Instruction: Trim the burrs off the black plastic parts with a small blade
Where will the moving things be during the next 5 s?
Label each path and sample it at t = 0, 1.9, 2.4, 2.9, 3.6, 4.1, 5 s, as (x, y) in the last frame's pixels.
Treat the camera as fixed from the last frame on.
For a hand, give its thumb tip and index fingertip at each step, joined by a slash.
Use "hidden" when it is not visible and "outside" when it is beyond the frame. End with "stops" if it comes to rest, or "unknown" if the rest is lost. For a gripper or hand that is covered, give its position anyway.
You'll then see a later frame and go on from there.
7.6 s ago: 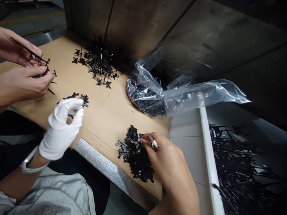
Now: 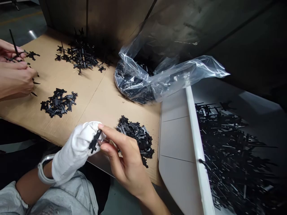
small metal blade: (103, 142) (105, 146) (105, 146) (110, 147) (137, 130) (138, 127) (105, 137)
right hand: (102, 143)/(93, 126) (103, 146)/(91, 124) (101, 150)/(91, 125) (99, 148)/(99, 127) (130, 130)/(123, 126) (129, 126)/(128, 122) (103, 140)/(95, 120)

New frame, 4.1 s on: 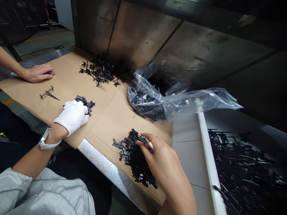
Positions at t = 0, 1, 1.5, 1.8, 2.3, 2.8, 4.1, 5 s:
small metal blade: (148, 143) (124, 145) (119, 149) (146, 159) (151, 159) (149, 155) (143, 141) (140, 141)
small black plastic part: hidden (112, 139) (108, 143) (112, 144) (123, 146) (123, 144) hidden hidden
left hand: (85, 115)/(83, 116) (100, 144)/(111, 135) (93, 148)/(111, 138) unknown
right hand: (140, 141)/(138, 137) (120, 146)/(117, 128) (117, 151)/(112, 142) (123, 156)/(126, 134) (123, 143)/(125, 143) (126, 139)/(127, 141) (136, 139)/(136, 139) (136, 139)/(134, 140)

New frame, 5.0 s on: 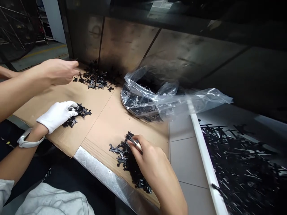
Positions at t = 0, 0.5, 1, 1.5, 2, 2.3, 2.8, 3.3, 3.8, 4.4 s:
small metal blade: (136, 144) (135, 151) (144, 153) (117, 151) (120, 152) (119, 152) (129, 157) (129, 160) (124, 155) (123, 148)
small black plastic part: hidden (93, 124) (100, 131) (114, 143) (118, 146) (115, 148) (110, 147) (113, 149) (115, 152) (115, 151)
left hand: (77, 110)/(77, 108) (95, 115)/(95, 116) unknown
right hand: (132, 142)/(130, 143) (114, 143)/(113, 136) (126, 143)/(121, 132) (115, 154)/(111, 130) (115, 155)/(115, 135) (115, 153)/(112, 134) (127, 161)/(125, 147) (116, 167)/(120, 156) (115, 163)/(117, 154) (114, 159)/(116, 154)

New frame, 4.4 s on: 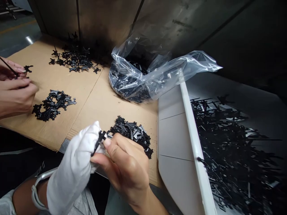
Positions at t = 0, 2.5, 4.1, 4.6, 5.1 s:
small metal blade: (105, 138) (105, 145) (116, 147) (105, 147) (104, 146)
small black plastic part: (99, 141) (104, 137) hidden hidden hidden
small black plastic part: hidden hidden (94, 129) (99, 141) (101, 142)
left hand: (95, 147)/(99, 125) (92, 153)/(101, 134) (90, 139)/(102, 141) (92, 154)/(101, 130) (85, 156)/(98, 141)
right hand: (94, 153)/(95, 147) (89, 157)/(103, 143) (114, 152)/(111, 128) (102, 149)/(100, 128) (102, 148)/(97, 133)

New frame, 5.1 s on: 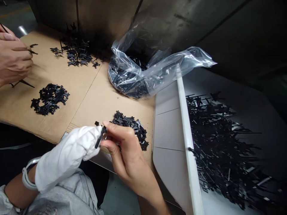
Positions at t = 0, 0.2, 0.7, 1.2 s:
small metal blade: (105, 137) (105, 136) (104, 137) (125, 123)
right hand: (103, 139)/(98, 125) (103, 139)/(97, 125) (102, 140)/(99, 123) (120, 126)/(114, 117)

